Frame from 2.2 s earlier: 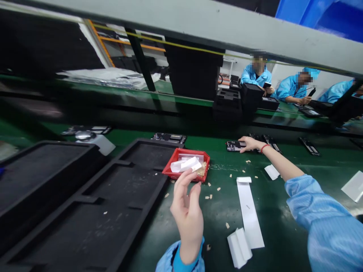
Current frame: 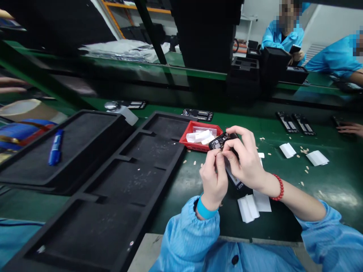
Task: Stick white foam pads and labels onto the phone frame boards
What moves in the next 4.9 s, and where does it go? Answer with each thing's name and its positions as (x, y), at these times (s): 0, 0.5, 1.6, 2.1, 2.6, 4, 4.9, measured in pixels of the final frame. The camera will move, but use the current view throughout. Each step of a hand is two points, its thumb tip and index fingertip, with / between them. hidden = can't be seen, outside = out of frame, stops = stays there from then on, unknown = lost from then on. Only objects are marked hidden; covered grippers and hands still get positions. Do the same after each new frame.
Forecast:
black phone frame board: (230, 159) (204, 161) (214, 157) (277, 192) (315, 233) (283, 186) (268, 176)
long white label strip: (261, 193) (261, 193) (280, 147) hidden outside (316, 212) (289, 184)
left hand: (220, 154)/(226, 155) (175, 151)/(182, 161) (196, 146)/(198, 150) (272, 165)/(285, 171) (333, 203)/(318, 202) (289, 172)/(289, 173) (261, 170)/(260, 177)
right hand: (226, 150)/(224, 156) (213, 134)/(213, 137) (286, 148)/(282, 144) (351, 173)/(345, 165) outside/(357, 190) (303, 174)/(298, 179) (272, 165)/(273, 163)

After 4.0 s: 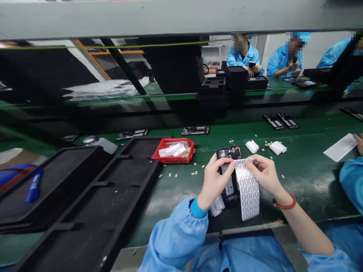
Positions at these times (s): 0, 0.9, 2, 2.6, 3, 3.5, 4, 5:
black phone frame board: (230, 175) (197, 155) (184, 155) (185, 155) (185, 156) (184, 155) (183, 154) (174, 158)
long white label strip: (248, 189) (241, 184) stops
left hand: (233, 163)/(235, 164) (212, 167)/(211, 172) (204, 171)/(203, 176) (202, 169)/(196, 181) (200, 169)/(194, 181) (202, 168)/(195, 181) (199, 168)/(194, 181) (197, 162)/(187, 177)
right hand: (245, 162)/(246, 167) (220, 160)/(219, 159) (212, 164)/(211, 165) (210, 164)/(207, 165) (208, 165)/(206, 166) (207, 165)/(203, 166) (208, 168)/(201, 163) (214, 170)/(211, 155)

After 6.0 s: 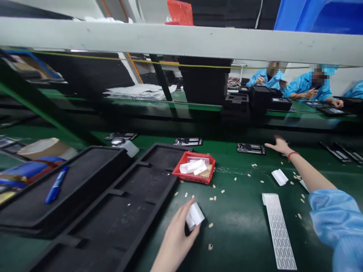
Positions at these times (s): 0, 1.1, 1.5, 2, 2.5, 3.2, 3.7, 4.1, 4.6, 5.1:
black phone frame board: (251, 149) (237, 190) (237, 188) (237, 193) (238, 209) (226, 204) (223, 202) (221, 200) stops
folded white foam pad sheet: (194, 216) (188, 208) stops
left hand: (193, 219)/(195, 200) (225, 188)/(228, 186) (227, 190)/(231, 187) (228, 193)/(234, 190) (227, 185)/(227, 174) (216, 181)/(217, 171) (219, 198)/(220, 182) (216, 200)/(214, 183) (213, 201)/(209, 187) (223, 201)/(212, 186)
right hand: (266, 141)/(268, 137) (234, 182)/(240, 177) (235, 188)/(228, 187) (235, 191)/(233, 195) (195, 160)/(199, 163) (205, 152)/(204, 155) (226, 201)/(228, 201) (231, 199)/(227, 200) (227, 198)/(226, 201) (227, 198)/(227, 201)

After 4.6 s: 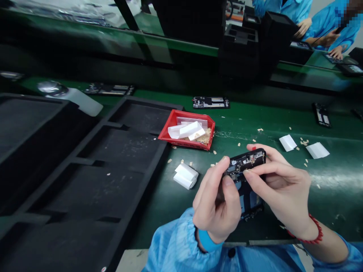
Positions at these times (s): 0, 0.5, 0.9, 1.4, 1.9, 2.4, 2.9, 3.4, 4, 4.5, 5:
black phone frame board: (247, 184) (247, 183) (246, 184) (252, 178) (254, 169) (260, 177) (256, 172) (251, 171) (250, 181) (250, 183) (262, 183)
long white label strip: (287, 200) (287, 200) (287, 200) (287, 200) (273, 190) (275, 203) (269, 199) (264, 196) (279, 204) stops
left hand: (223, 176)/(223, 164) (235, 175)/(225, 160) (233, 172)/(222, 157) (249, 164)/(228, 129) (268, 172)/(267, 163) (270, 174)/(273, 175) (264, 171)/(268, 172) (262, 169)/(263, 171) (249, 171)/(262, 152) (249, 170)/(245, 142) (252, 174)/(270, 175)
right hand: (243, 173)/(246, 179) (244, 174)/(248, 180) (248, 172)/(250, 174) (272, 150)/(267, 146) (282, 169)/(279, 171) (281, 171)/(277, 178) (276, 172)/(268, 173) (279, 176)/(280, 182) (270, 151)/(267, 147) (267, 157)/(266, 165) (265, 177)/(273, 187)

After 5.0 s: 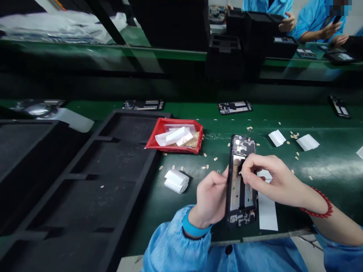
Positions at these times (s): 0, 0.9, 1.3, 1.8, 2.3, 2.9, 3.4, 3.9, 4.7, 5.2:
black phone frame board: (242, 181) (239, 179) (238, 175) (231, 170) (227, 168) (232, 167) (234, 175) (233, 169) (232, 173) (233, 174)
left hand: (232, 173)/(251, 173) (238, 180)/(241, 152) (236, 177)/(241, 151) (226, 179)/(234, 156) (226, 193)/(236, 159) (231, 202)/(241, 161) (235, 204)/(243, 158) (241, 210)/(248, 157) (246, 209)/(227, 148) (245, 210)/(237, 151)
right hand: (244, 175)/(251, 184) (246, 184)/(253, 193) (243, 182)/(251, 191) (241, 194)/(238, 198) (230, 194)/(229, 198) (228, 193)/(232, 197) (235, 184)/(232, 193) (230, 195)/(231, 197) (233, 189)/(235, 196) (233, 189)/(234, 197)

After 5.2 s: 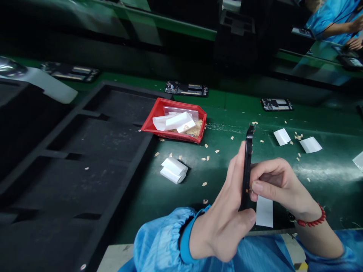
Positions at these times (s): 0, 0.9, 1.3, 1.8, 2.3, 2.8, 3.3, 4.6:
black phone frame board: (247, 172) (247, 172) (244, 175) (243, 177) (242, 181) (244, 179) (245, 176) (230, 175)
left hand: (259, 213)/(253, 147) (256, 209)/(240, 143) (255, 207)/(238, 143) (252, 205)/(237, 142) (250, 211)/(240, 142) (253, 209)/(240, 143) (252, 206)/(237, 142) (234, 180)/(232, 149)
right hand: (247, 189)/(248, 197) (247, 186)/(250, 198) (245, 188)/(246, 191) (245, 182)/(245, 192) (247, 180)/(245, 193) (242, 193)/(246, 191) (242, 188)/(249, 195) (262, 139)/(255, 142)

